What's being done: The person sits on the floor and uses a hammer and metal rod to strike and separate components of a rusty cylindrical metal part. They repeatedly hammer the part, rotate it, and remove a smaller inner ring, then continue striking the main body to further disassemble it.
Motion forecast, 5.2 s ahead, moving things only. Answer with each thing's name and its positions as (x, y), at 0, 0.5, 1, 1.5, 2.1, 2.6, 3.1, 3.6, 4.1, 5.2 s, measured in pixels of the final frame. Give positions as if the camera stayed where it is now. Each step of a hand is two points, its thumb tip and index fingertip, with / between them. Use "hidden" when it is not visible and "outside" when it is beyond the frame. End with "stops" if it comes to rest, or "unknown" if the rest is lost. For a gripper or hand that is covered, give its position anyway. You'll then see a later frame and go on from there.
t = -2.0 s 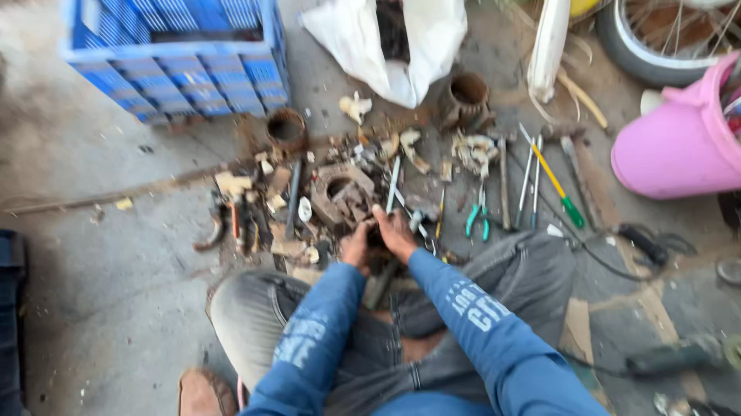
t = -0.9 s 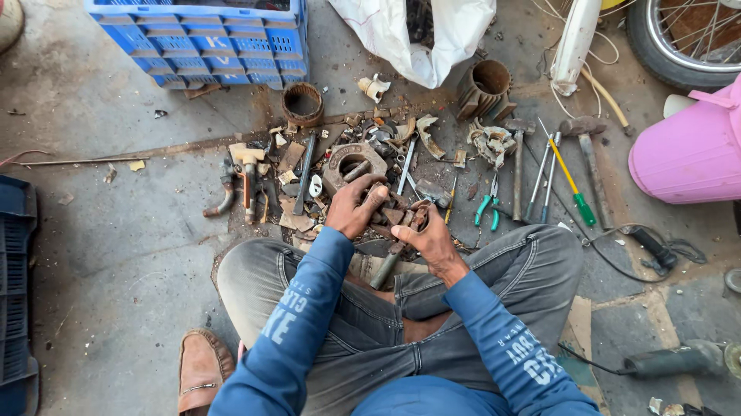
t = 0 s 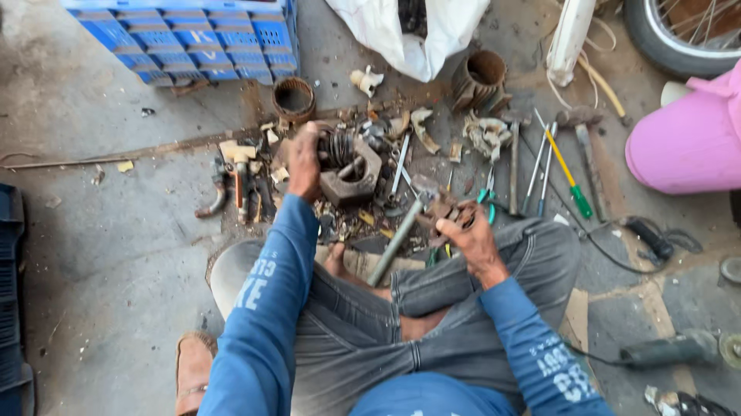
rusty impeller with shaft: (453, 214) (439, 211) (449, 212) hidden hidden hidden hidden hidden hidden (440, 251)
threaded metal ring: (338, 148) (335, 147) (355, 156) (379, 176) (401, 189) (447, 189) (516, 201) (532, 207) (544, 210) (558, 166)
cracked rusty cap with holes: (315, 146) (322, 156) (341, 164) (361, 178) (395, 181) (442, 181) (512, 192) (528, 188) (531, 198) hidden
left hand: (310, 128)/(327, 131) (302, 131)/(329, 129) (327, 134)/(356, 135) (358, 154)/(377, 160) (397, 206)/(387, 155) (457, 212)/(446, 154) (547, 221)/(522, 164) (547, 202)/(509, 166) (546, 196)/(520, 161) (338, 160)/(339, 160)
right hand: (442, 224)/(455, 207) (418, 220)/(449, 192) (437, 228)/(466, 183) (374, 207)/(382, 138) (411, 190)/(399, 173) (472, 188)/(434, 169) (530, 201)/(492, 177) (561, 198)/(527, 176) (550, 204)/(531, 186) (605, 153)/(567, 138)

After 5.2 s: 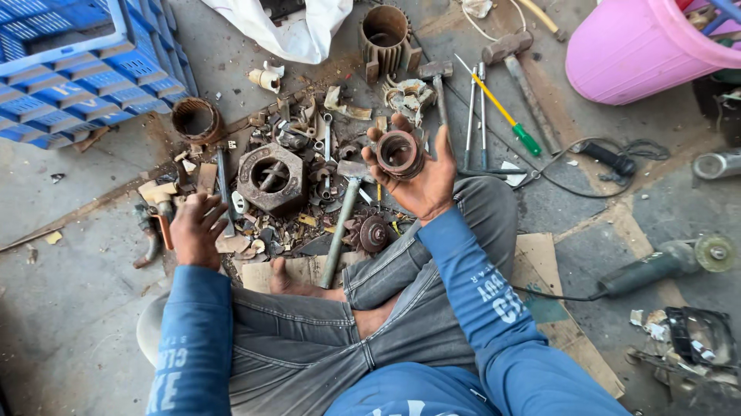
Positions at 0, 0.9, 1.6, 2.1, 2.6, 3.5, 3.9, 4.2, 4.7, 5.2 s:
threaded metal ring: (398, 154) (272, 218) (260, 227) (252, 236) (250, 229) (259, 226) (249, 224) (250, 225) (230, 222) (200, 214)
left hand: (193, 198)/(205, 193) (285, 247)/(279, 226) (278, 247)/(278, 228) (277, 255)/(264, 239) (215, 222)/(261, 207) (252, 243)/(260, 203) (265, 247)/(245, 201) (252, 257)/(235, 205) (229, 273)/(200, 189) (187, 255)/(193, 166)
right hand: (443, 127)/(396, 123) (300, 183)/(265, 193) (270, 199)/(264, 197) (255, 242)/(251, 234) (253, 255)/(250, 227) (273, 232)/(272, 228) (260, 253)/(269, 233) (266, 254)/(272, 204) (252, 254)/(263, 192) (211, 252)/(218, 178)

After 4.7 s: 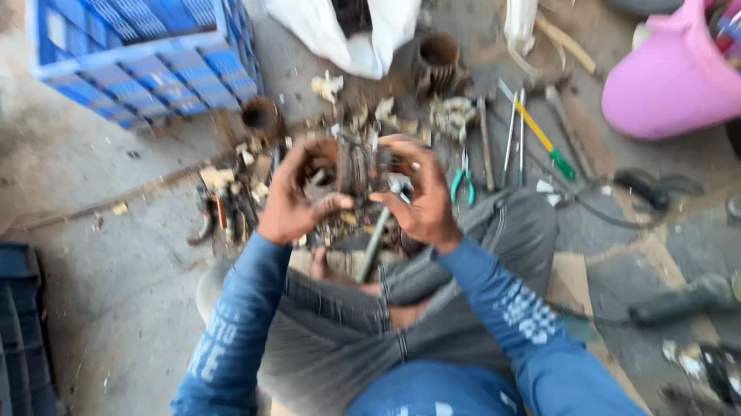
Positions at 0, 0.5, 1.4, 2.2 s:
threaded metal ring: (359, 166) (346, 152) (357, 164) (377, 182)
left hand: (354, 206)/(335, 140) (336, 180)/(335, 121) (325, 168)/(357, 155) (356, 204)/(371, 182)
right hand: (369, 196)/(391, 144) (350, 183)/(375, 121) (352, 191)/(379, 126) (379, 212)/(383, 154)

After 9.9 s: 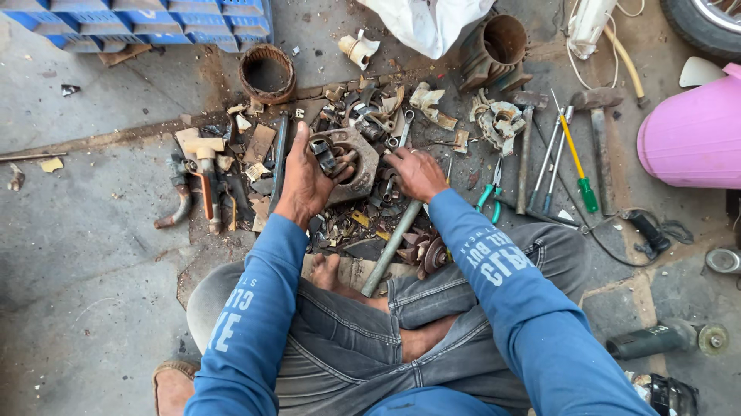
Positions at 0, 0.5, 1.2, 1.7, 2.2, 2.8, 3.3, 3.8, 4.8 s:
rusty impeller with shaft: (428, 253) (428, 253) (428, 253) (428, 253) (428, 253) (428, 253) (428, 253) (428, 253) (462, 267)
cracked rusty cap with holes: (390, 169) (406, 165) (399, 184) (399, 222) (441, 131) hidden hidden hidden hidden
small shiny metal collar: (324, 155) (351, 165) (373, 190) (421, 204) (456, 121) hidden hidden hidden hidden
left hand: (298, 123)/(333, 135) (331, 133)/(358, 148) (368, 159)/(386, 163) (370, 168)/(384, 175) (314, 131)/(333, 134) (311, 140)/(321, 141) (348, 198)/(332, 185) (384, 264)/(367, 242) (404, 265)/(396, 248)
right hand: (400, 175)/(384, 152) (408, 168)/(406, 152) (423, 169)/(393, 167) (436, 197)/(401, 200) (489, 98)/(443, 100) (437, 194)/(436, 181) (485, 230)/(479, 223) (428, 316)/(449, 256) (518, 397)/(532, 300)

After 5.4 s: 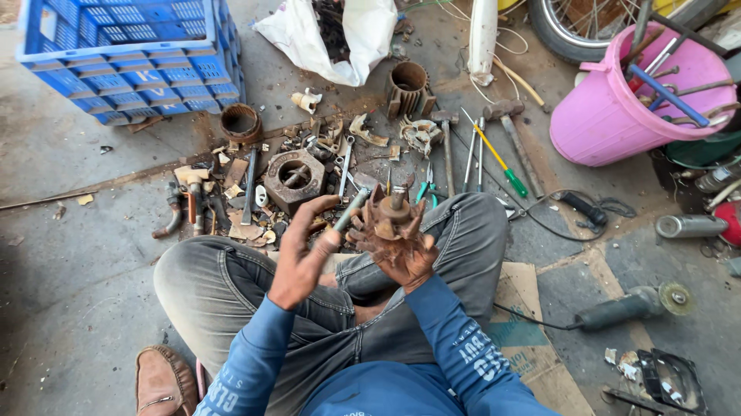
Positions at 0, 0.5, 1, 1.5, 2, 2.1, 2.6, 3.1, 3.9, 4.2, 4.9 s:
rusty impeller with shaft: (393, 225) (363, 206) (336, 200) (344, 194) (346, 199) (346, 201) (348, 206) (406, 167) (384, 184) (383, 187) (370, 64)
left hand: (337, 235)/(333, 201) (349, 220)/(336, 158) (289, 167)/(304, 151) (285, 180)/(291, 158) unknown
right hand: (434, 239)/(390, 199) (408, 201)/(356, 183) (345, 154)/(317, 161) (323, 168)/(310, 171) (246, 155)/(236, 161) (279, 152)/(265, 158) (333, 169)/(312, 171) (405, 133)/(393, 136) (403, 137)/(393, 137) (398, 143)/(389, 142) (367, 16)/(356, 21)

